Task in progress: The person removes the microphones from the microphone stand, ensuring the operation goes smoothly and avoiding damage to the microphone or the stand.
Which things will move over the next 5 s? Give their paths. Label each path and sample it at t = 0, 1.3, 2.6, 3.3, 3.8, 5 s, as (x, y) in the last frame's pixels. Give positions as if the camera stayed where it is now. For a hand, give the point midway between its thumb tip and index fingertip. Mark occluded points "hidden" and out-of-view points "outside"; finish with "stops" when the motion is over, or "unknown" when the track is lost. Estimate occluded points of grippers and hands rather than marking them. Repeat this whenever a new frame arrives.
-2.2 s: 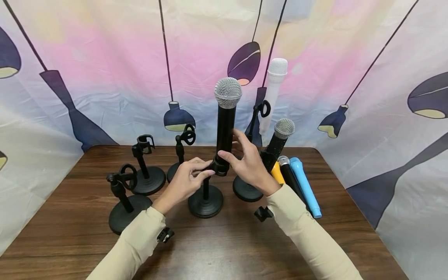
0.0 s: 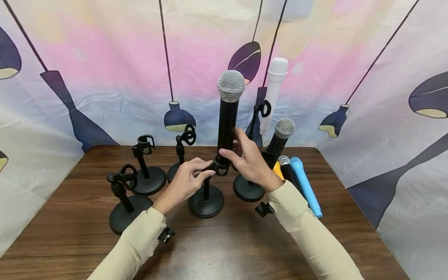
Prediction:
plain black microphone with silver head: (227, 120) (228, 116) (226, 111) (229, 106) (239, 106) (301, 116)
black microphone stand with cup-shaped clip: (206, 190) (206, 190) (206, 190) (207, 190) (207, 190) (183, 192)
left hand: (209, 167) (209, 167) (208, 167) (208, 167) (205, 168) (179, 171)
right hand: (217, 140) (217, 135) (216, 131) (219, 127) (234, 129) (293, 136)

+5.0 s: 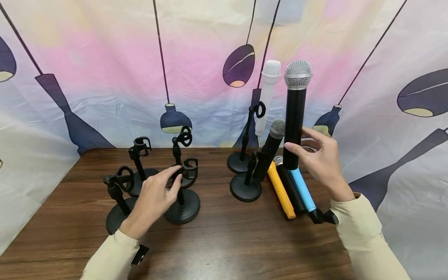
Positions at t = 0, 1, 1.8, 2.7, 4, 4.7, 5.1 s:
plain black microphone with silver head: (295, 116) (315, 159) (315, 181) (313, 186) stops
black microphone stand with cup-shaped clip: (180, 193) (168, 196) stops
left hand: (175, 172) (162, 174) (161, 173) (155, 176) (200, 204) (211, 192) (213, 192)
right hand: (287, 136) (312, 168) (313, 188) (312, 191) (284, 160) (262, 152) (259, 153)

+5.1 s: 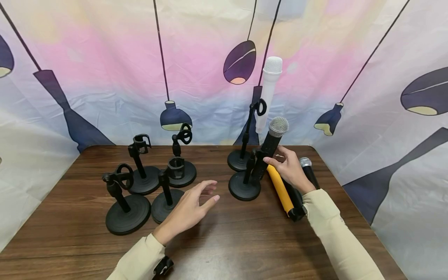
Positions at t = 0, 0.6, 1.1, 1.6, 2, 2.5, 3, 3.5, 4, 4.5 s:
speckled black microphone with silver head: (268, 149) (258, 154) (249, 159) (240, 164) (237, 165) (237, 165) (238, 162) (240, 158) (240, 156) (241, 154)
short black microphone stand with ring clip: (248, 175) (239, 180) (230, 186) (223, 192) (220, 194) stops
left hand: (213, 191) (215, 188) (220, 177) (224, 173) (220, 178) stops
right hand: (260, 152) (250, 155) (241, 164) (232, 170) (229, 172) (230, 168) (232, 162) stops

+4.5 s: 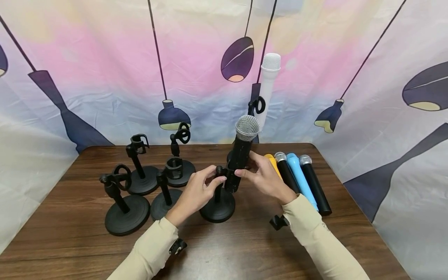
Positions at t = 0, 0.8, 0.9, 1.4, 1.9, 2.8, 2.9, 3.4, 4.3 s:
speckled black microphone with silver head: (240, 153) (243, 147) (243, 147) (246, 144) (246, 140) (249, 137) (249, 138) (253, 134) (253, 128)
right hand: (230, 163) (232, 161) (232, 161) (232, 161) (231, 159) (233, 156) (233, 156) (236, 155) (237, 149)

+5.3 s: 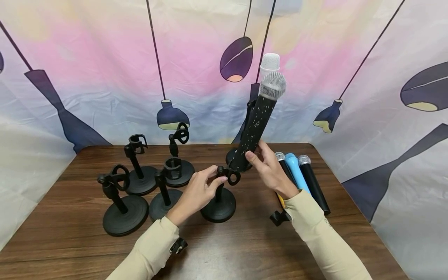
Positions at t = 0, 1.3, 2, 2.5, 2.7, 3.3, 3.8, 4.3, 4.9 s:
speckled black microphone with silver head: (257, 123) (272, 150) (271, 165) (269, 175) (269, 179) (266, 183) (268, 183) (268, 189) (268, 189)
short black microphone stand with ring clip: (219, 193) (221, 185) (219, 172) (217, 164) (216, 162) (214, 158) stops
left hand: (220, 179) (217, 170) (214, 156) (211, 149) (210, 147) (209, 143) (208, 141) (208, 158) (224, 185)
right hand: (241, 142) (261, 166) (265, 178) (264, 187) (265, 190) (266, 196) (267, 196) (266, 189) (256, 149)

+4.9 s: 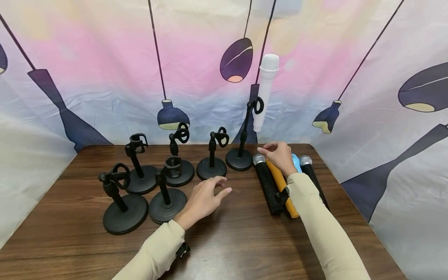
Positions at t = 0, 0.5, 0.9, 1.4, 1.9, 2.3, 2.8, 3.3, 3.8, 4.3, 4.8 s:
white microphone: (265, 91) (265, 91) (265, 91) (265, 92) (266, 94) (267, 97) (269, 101) (269, 108) (266, 113) (259, 117) (244, 121)
tall black microphone stand with ring clip: (244, 136) (244, 136) (244, 136) (244, 136) (244, 138) (245, 141) (246, 146) (245, 154) (241, 159) (235, 165) (224, 171)
left hand: (224, 185) (221, 190) (221, 189) (219, 189) (218, 189) (218, 190) (217, 189) (214, 188) (215, 177) (220, 152) (223, 137)
right hand: (255, 149) (243, 139) (240, 133) (239, 133) (238, 136) (239, 139) (239, 144) (239, 152) (236, 159) (227, 165) (214, 172)

